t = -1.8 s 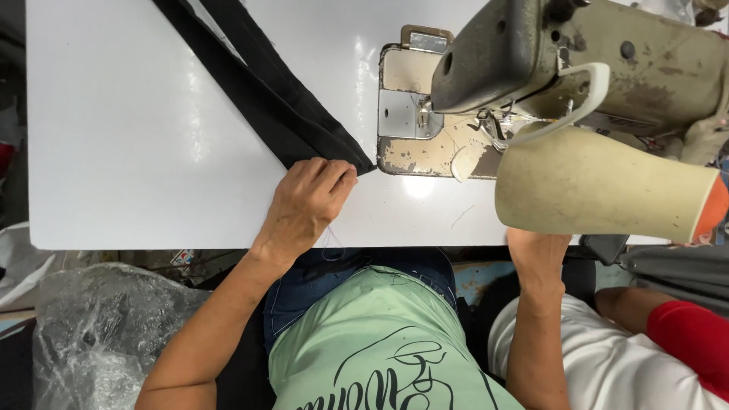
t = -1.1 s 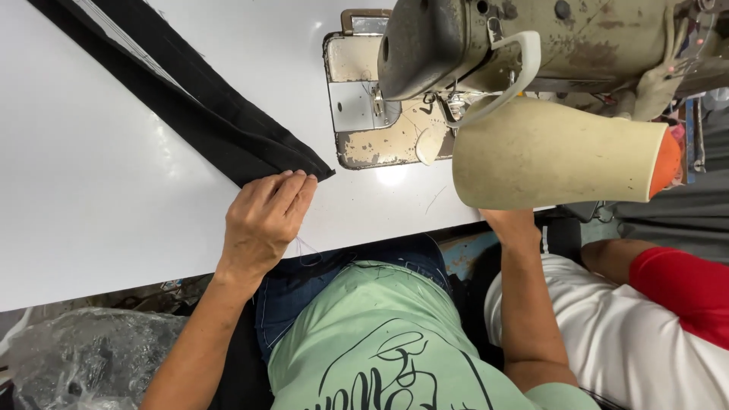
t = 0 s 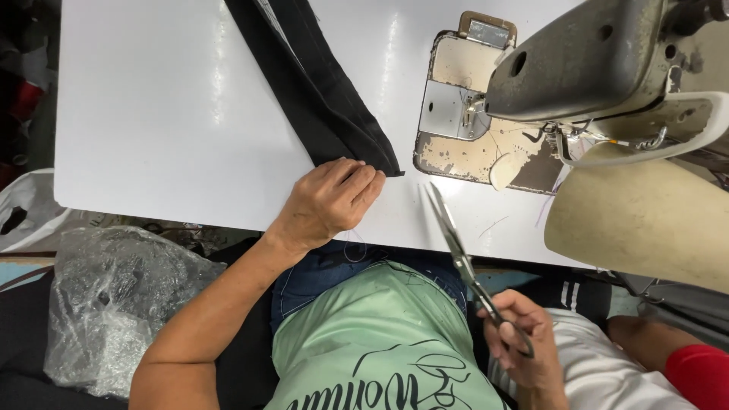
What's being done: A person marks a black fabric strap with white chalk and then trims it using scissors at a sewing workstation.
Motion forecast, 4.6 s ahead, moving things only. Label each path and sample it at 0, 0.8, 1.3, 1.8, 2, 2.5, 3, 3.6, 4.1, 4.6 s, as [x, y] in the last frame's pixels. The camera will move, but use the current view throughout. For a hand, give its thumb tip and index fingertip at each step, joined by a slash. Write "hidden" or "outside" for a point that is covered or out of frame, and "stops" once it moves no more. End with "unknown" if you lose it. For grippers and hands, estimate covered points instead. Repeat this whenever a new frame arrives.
black fabric strap: [314, 85] [312, 78] [309, 74] [308, 70] [309, 71] [305, 72] [301, 72] [298, 66] [297, 65] [297, 77]
large metal scissors: [465, 266] [424, 243] [423, 242] [424, 241] [426, 241] [428, 229] [427, 224] [428, 225] [429, 236] [425, 247]
left hand: [360, 160]/[372, 180] [363, 161]/[375, 178] [361, 161]/[374, 179] [366, 160]/[376, 176] [370, 161]/[376, 176] [372, 162]/[371, 179] [369, 162]/[368, 181] [369, 161]/[365, 182] [375, 142]/[348, 155] [375, 174]/[344, 137]
right hand: [500, 329]/[484, 314] [431, 303]/[434, 294] [431, 301]/[431, 291] [434, 304]/[436, 292] [439, 302]/[439, 291] [445, 286]/[444, 276] [441, 282]/[442, 269] [448, 283]/[448, 271] [451, 292]/[449, 286] [450, 305]/[446, 296]

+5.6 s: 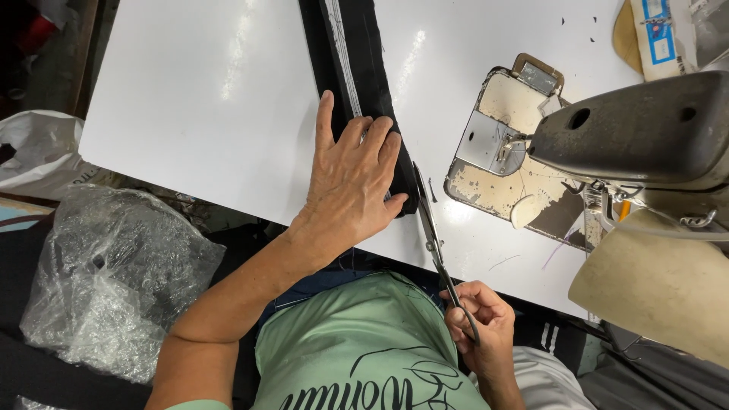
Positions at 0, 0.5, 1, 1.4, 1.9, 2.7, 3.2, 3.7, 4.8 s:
black fabric strap: [353, 77] [351, 74] [352, 67] [350, 69] [349, 66] [346, 44] [346, 47] [342, 52] [334, 46]
large metal scissors: [435, 249] [434, 246] [435, 247] [435, 242] [432, 230] [430, 230] [432, 232] [432, 219] [432, 212]
left hand: [409, 196]/[386, 141] [408, 195]/[388, 138] [406, 194]/[390, 138] [403, 194]/[394, 131] [403, 193]/[391, 130] [407, 193]/[390, 134] [393, 154]/[368, 98] [395, 153]/[367, 85] [396, 155]/[369, 74]
right hand: [451, 307]/[446, 297] [447, 307]/[445, 294] [447, 308]/[448, 296] [456, 302]/[450, 289] [451, 290]/[446, 277] [445, 289]/[443, 280] [448, 291]/[445, 280] [453, 278]/[447, 267] [455, 270]/[448, 260]

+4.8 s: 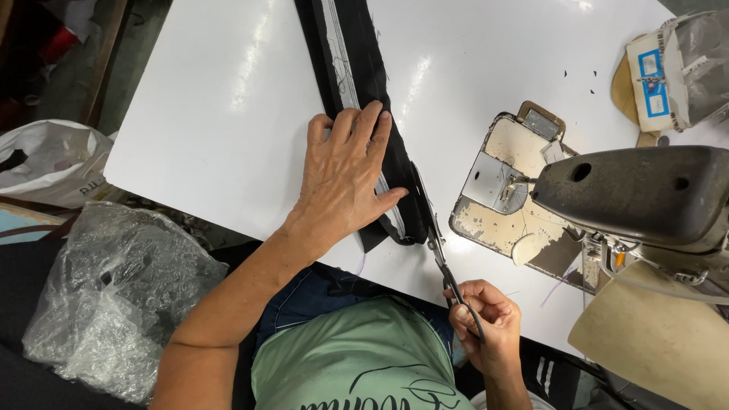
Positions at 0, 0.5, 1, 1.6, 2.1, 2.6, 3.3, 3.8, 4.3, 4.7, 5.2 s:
black fabric strap: [353, 89] [352, 86] [350, 81] [349, 77] [349, 77] [346, 78] [349, 75] [347, 74] [348, 73] [347, 75] [347, 63]
large metal scissors: [436, 246] [436, 243] [434, 240] [432, 229] [429, 220] [425, 212] [425, 206] [420, 196] [420, 195] [416, 186] [413, 189]
right hand: [457, 305]/[450, 294] [450, 304]/[448, 292] [451, 299]/[447, 289] [441, 290]/[444, 278] [445, 277]/[444, 269] [443, 270]/[438, 260] [442, 265]/[437, 255] [431, 257]/[432, 249] [431, 254]/[430, 249] [427, 243]/[430, 239] [418, 241]/[429, 242]

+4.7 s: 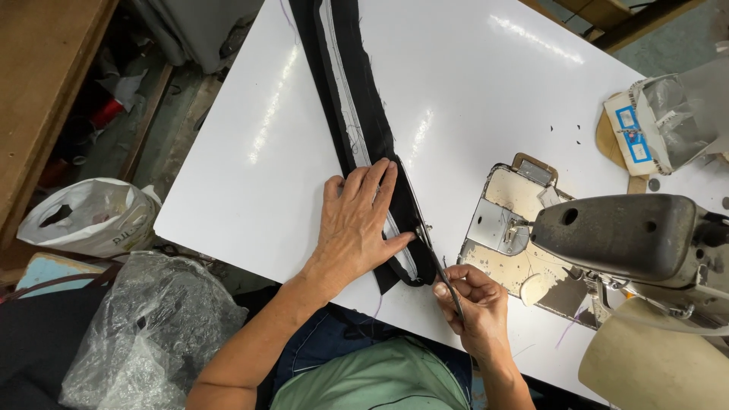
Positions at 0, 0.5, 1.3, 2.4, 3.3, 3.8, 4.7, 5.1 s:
black fabric strap: [361, 140] [361, 131] [380, 176] [381, 172] [375, 171] [378, 172] [373, 168] [374, 166]
large metal scissors: [425, 232] [422, 235] [438, 273] [442, 281] [439, 274] [441, 271] [435, 253] [429, 241]
left hand: [412, 236]/[393, 167] [413, 236]/[400, 170] [397, 200]/[400, 173] [408, 226]/[400, 180] [412, 230]/[398, 177] [412, 230]/[397, 176] [411, 231]/[396, 176] [411, 230]/[393, 170]
right hand: [437, 285]/[440, 281] [429, 284]/[439, 285] [443, 331]/[449, 331] [472, 348]/[459, 342] [448, 329]/[454, 326] [457, 329]/[455, 324] [441, 311]/[449, 306] [444, 295]/[443, 290]

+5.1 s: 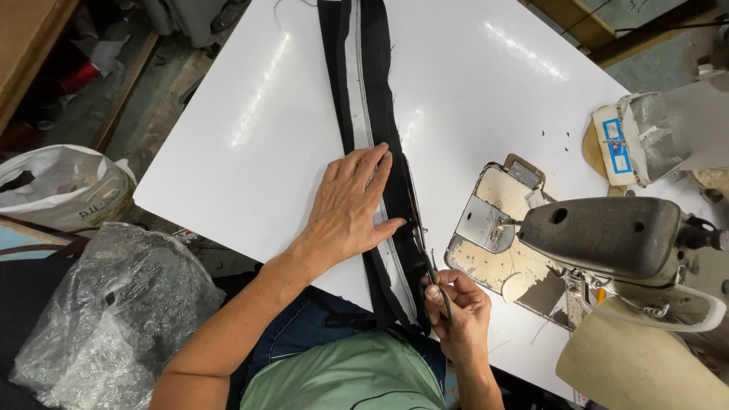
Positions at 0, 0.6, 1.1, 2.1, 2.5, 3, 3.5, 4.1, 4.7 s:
large metal scissors: [419, 233] [417, 231] [416, 227] [414, 214] [411, 212] [410, 200] [409, 195] [408, 185] [430, 185]
right hand: [431, 287]/[429, 283] [430, 284]/[426, 281] [430, 278]/[430, 278] [423, 264]/[428, 264] [416, 263]/[417, 261] [417, 249]/[424, 250] [418, 243]/[423, 246] [411, 233]/[418, 234] [430, 228]/[431, 230]

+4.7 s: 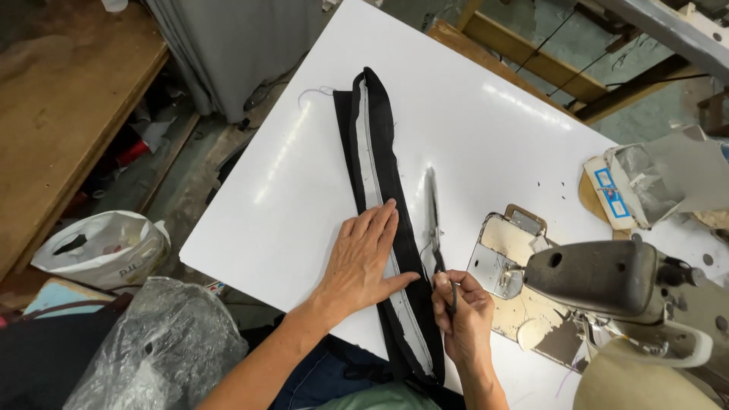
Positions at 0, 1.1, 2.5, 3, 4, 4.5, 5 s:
black fabric strap: [382, 221] [404, 279] [382, 305] [383, 311] [398, 326] stops
large metal scissors: [436, 237] [436, 284] [418, 288] [422, 301] [422, 316] stops
left hand: [418, 275]/[397, 212] [408, 183]/[409, 163] [378, 228]/[373, 194] [375, 242]/[358, 196] [381, 266]/[358, 221] stops
right hand: [439, 277]/[440, 279] [444, 335]/[452, 334] [411, 350]/[413, 338] [432, 361]/[427, 346] [448, 370]/[442, 364] [434, 375]/[438, 366] [438, 371]/[439, 361]

